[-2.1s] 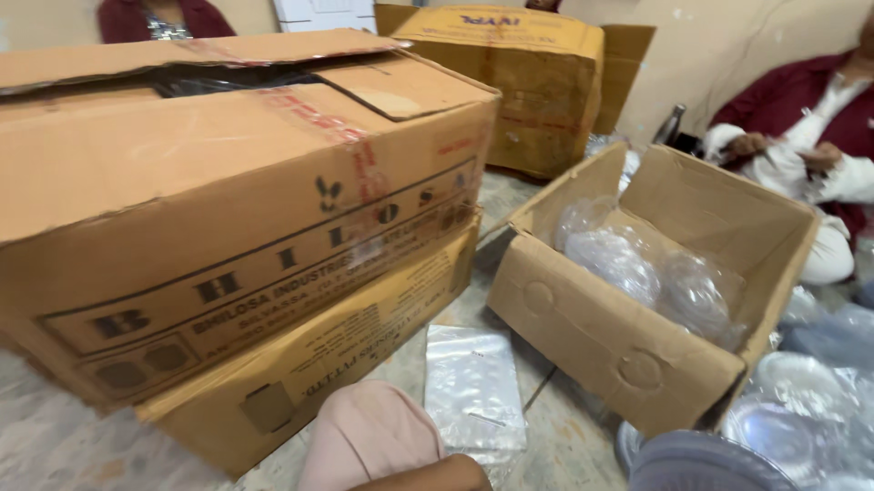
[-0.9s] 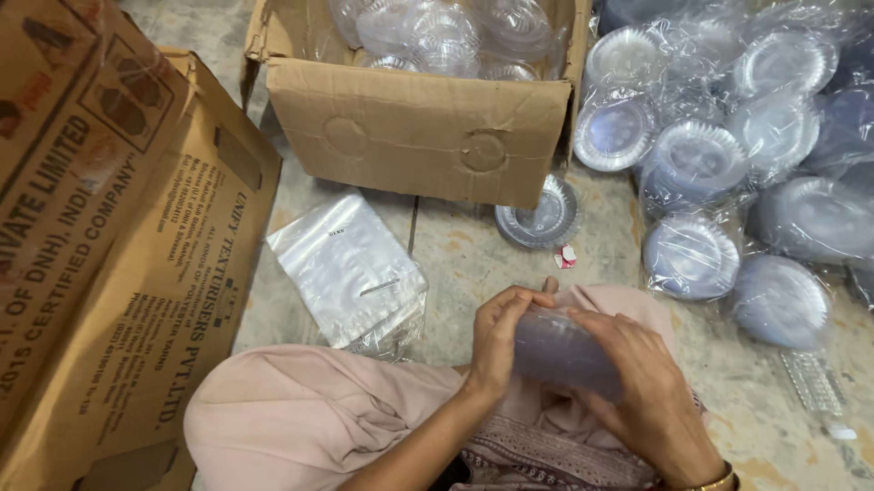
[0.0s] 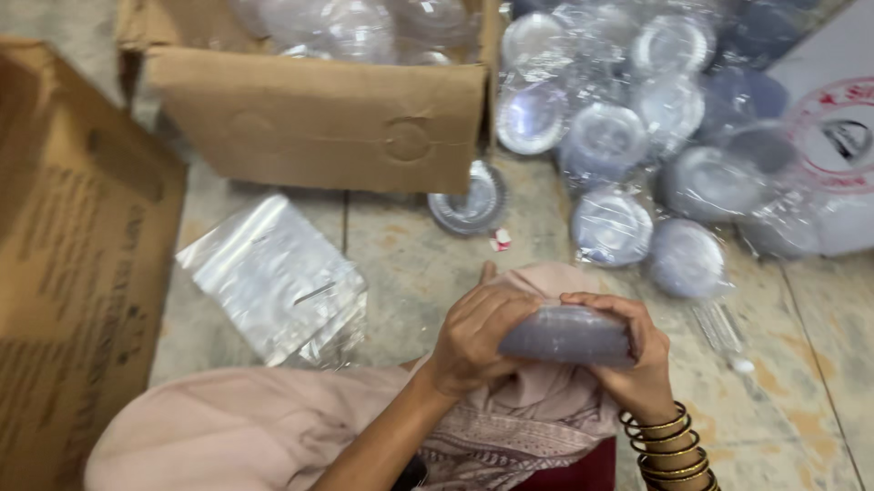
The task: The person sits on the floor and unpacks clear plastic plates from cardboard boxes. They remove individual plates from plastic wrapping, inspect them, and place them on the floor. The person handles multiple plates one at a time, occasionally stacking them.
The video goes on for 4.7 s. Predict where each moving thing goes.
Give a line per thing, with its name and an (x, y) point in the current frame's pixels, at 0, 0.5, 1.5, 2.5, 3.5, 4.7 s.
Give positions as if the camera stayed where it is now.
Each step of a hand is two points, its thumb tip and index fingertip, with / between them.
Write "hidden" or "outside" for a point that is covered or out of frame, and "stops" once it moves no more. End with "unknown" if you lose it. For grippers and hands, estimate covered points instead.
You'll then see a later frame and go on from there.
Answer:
stack of clear plastic plates: (568, 336) (592, 348) (649, 284) (520, 318) (476, 303) (472, 354)
clear plastic bag: hidden hidden (337, 334) (362, 303) (378, 312) (447, 246)
left hand: (554, 350)/(536, 307) (570, 350)/(554, 309) (326, 352)/(320, 346) (332, 310)/(322, 321) (329, 345)/(351, 301) (405, 301)/(377, 288)
right hand: (570, 349)/(594, 300) (587, 368)/(623, 313) (655, 306)/(643, 281) (541, 318)/(528, 287) (490, 313)/(485, 274) (483, 362)/(483, 288)

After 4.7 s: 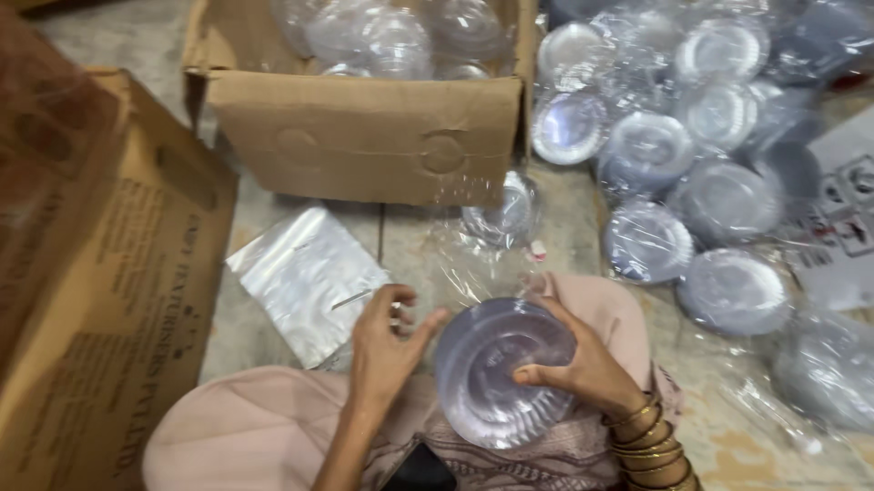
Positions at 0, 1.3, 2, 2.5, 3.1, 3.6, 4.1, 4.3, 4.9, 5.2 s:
stack of clear plastic plates: (505, 371) (485, 353) (561, 345) (580, 336) (573, 335) (585, 329) (585, 339) (610, 310) (591, 314) (593, 304)
clear plastic bag: (481, 259) (448, 243) (532, 239) (553, 229) (536, 219) (537, 223) (538, 231) (463, 311) (534, 286) (518, 221)
left hand: (437, 315)/(411, 301) (416, 331)/(414, 320) (501, 352)/(497, 350) (503, 300)/(490, 279) (501, 301)/(491, 288) (512, 315)/(515, 310) (507, 347)/(509, 339) (566, 396)/(575, 387) (551, 336)/(518, 300) (555, 326)/(493, 264)
right hand: (517, 380)/(518, 303) (511, 345)/(507, 297) (576, 336)/(586, 287) (605, 320)/(604, 285) (607, 318)/(604, 280) (611, 315)/(610, 279) (613, 321)/(618, 284) (637, 300)/(649, 272) (619, 312)/(657, 280) (612, 330)/(654, 295)

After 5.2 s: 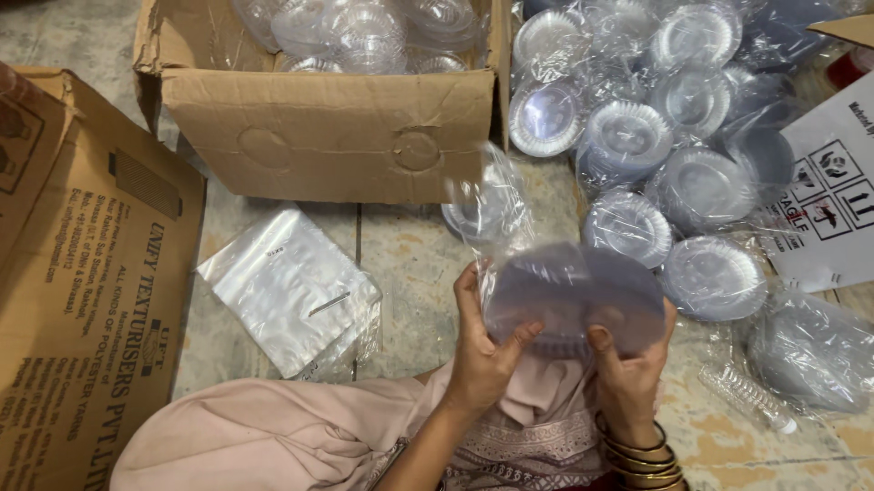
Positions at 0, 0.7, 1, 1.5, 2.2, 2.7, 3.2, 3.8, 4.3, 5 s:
stack of clear plastic plates: (574, 300) (573, 303) (573, 304) (574, 307) (574, 303) (571, 289) (584, 296) (597, 286) (585, 294) (606, 328)
clear plastic bag: (494, 218) (547, 222) (575, 232) (577, 232) (562, 242) (567, 242) (579, 234) (576, 226) (571, 222) (574, 273)
left hand: (535, 324)/(471, 264) (542, 332)/(518, 263) (506, 297)/(504, 260) (509, 312)/(503, 277) (492, 274)/(502, 260) (492, 263)/(505, 255) (492, 268)/(488, 256) (569, 248)/(529, 216) (520, 237)/(525, 227) (509, 293)/(514, 287)
right hand: (593, 326)/(634, 288) (633, 327)/(633, 321) (658, 318)/(664, 306) (650, 303)/(648, 298) (653, 308)/(621, 272) (582, 321)/(617, 260) (599, 317)/(628, 271) (587, 312)/(624, 259) (609, 284)/(630, 247) (630, 299)/(642, 262)

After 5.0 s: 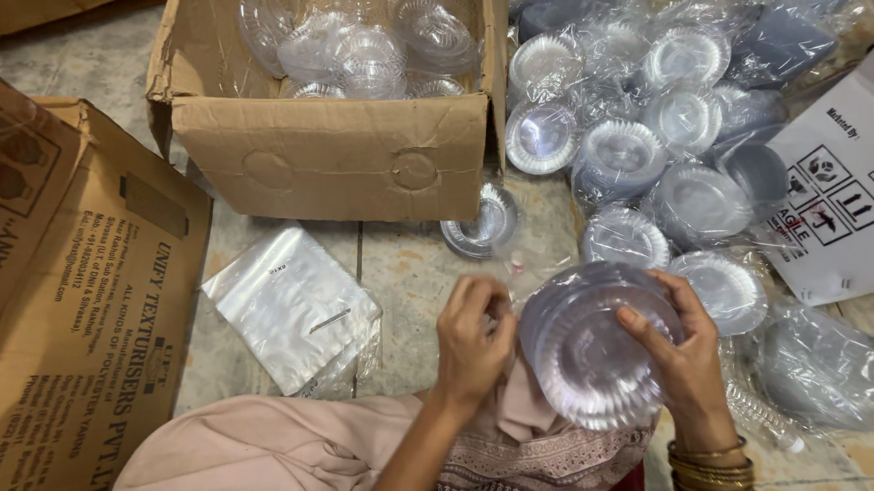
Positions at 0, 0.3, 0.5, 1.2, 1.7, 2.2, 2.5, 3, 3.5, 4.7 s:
stack of clear plastic plates: (601, 344) (605, 377) (598, 373) (596, 374) (599, 386) (607, 380) (613, 378) (605, 385) (591, 348) (539, 334)
clear plastic bag: (567, 289) (571, 314) (577, 315) (567, 315) (554, 335) (564, 340) (571, 340) (578, 346) (577, 319) (545, 300)
left hand: (503, 309)/(508, 303) (523, 350)/(538, 353) (548, 361)/(543, 355) (516, 369)/(510, 369) (544, 433)/(543, 426) (566, 447)/(556, 433) (564, 440)/(557, 427) (580, 455)/(565, 423) (584, 428)/(547, 349) (541, 412)/(496, 314)
right hand: (623, 314)/(635, 278) (612, 343)/(622, 304) (608, 340)/(618, 303) (613, 339)/(624, 303) (614, 349)/(625, 309) (639, 345)/(654, 297) (644, 342)/(659, 302) (648, 352)/(640, 312) (632, 426)/(650, 300) (607, 335)/(600, 326)

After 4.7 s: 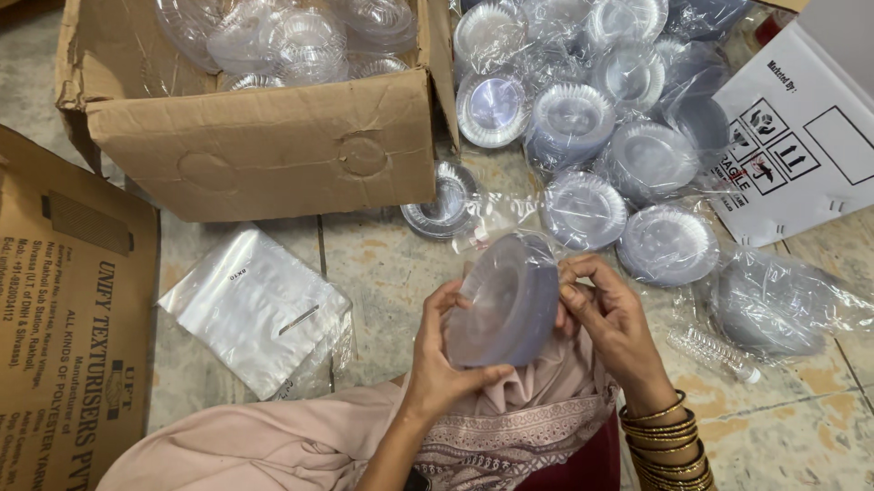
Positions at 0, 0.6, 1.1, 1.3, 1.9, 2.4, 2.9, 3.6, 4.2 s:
stack of clear plastic plates: (503, 300) (496, 307) (501, 296) (486, 302) (420, 316) (411, 314) (405, 325) (365, 349) (357, 370)
clear plastic bag: (505, 266) (504, 274) (495, 290) (476, 293) (397, 289) (398, 302) (398, 323) (369, 342) (352, 366)
left hand: (510, 374)/(460, 287) (534, 367)/(488, 320) (490, 298)/(483, 280) (494, 278)/(483, 277) (453, 369)/(449, 355) (362, 372)/(350, 358) (355, 383)/(354, 378) (333, 368)/(340, 377) unknown
right hand: (566, 292)/(560, 284) (529, 357)/(540, 274) (509, 326)/(540, 266) (510, 329)/(531, 270) (460, 311)/(463, 263) (466, 298)/(464, 270) (461, 308)/(455, 281) (426, 361)/(426, 331) (396, 394)/(399, 388)

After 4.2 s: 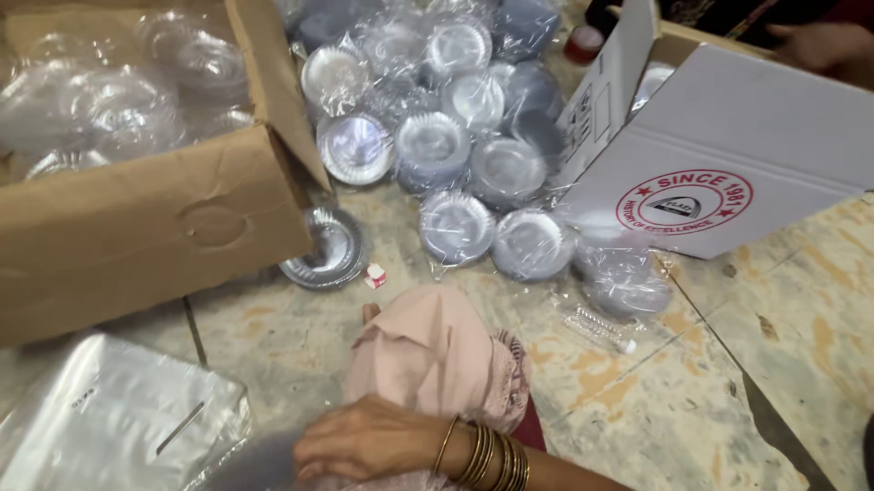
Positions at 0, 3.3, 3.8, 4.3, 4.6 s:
stack of clear plastic plates: (259, 468) (589, 213) (582, 210) stops
clear plastic bag: (253, 465) (586, 213) (582, 210) stops
wrapped pack of clear plates: (625, 278) (625, 278) (625, 278) (603, 289) (596, 275)
right hand: (311, 478)/(315, 468) (598, 236)/(625, 205) (600, 215)/(598, 238) (625, 291)/(639, 301) (632, 270)/(637, 284)

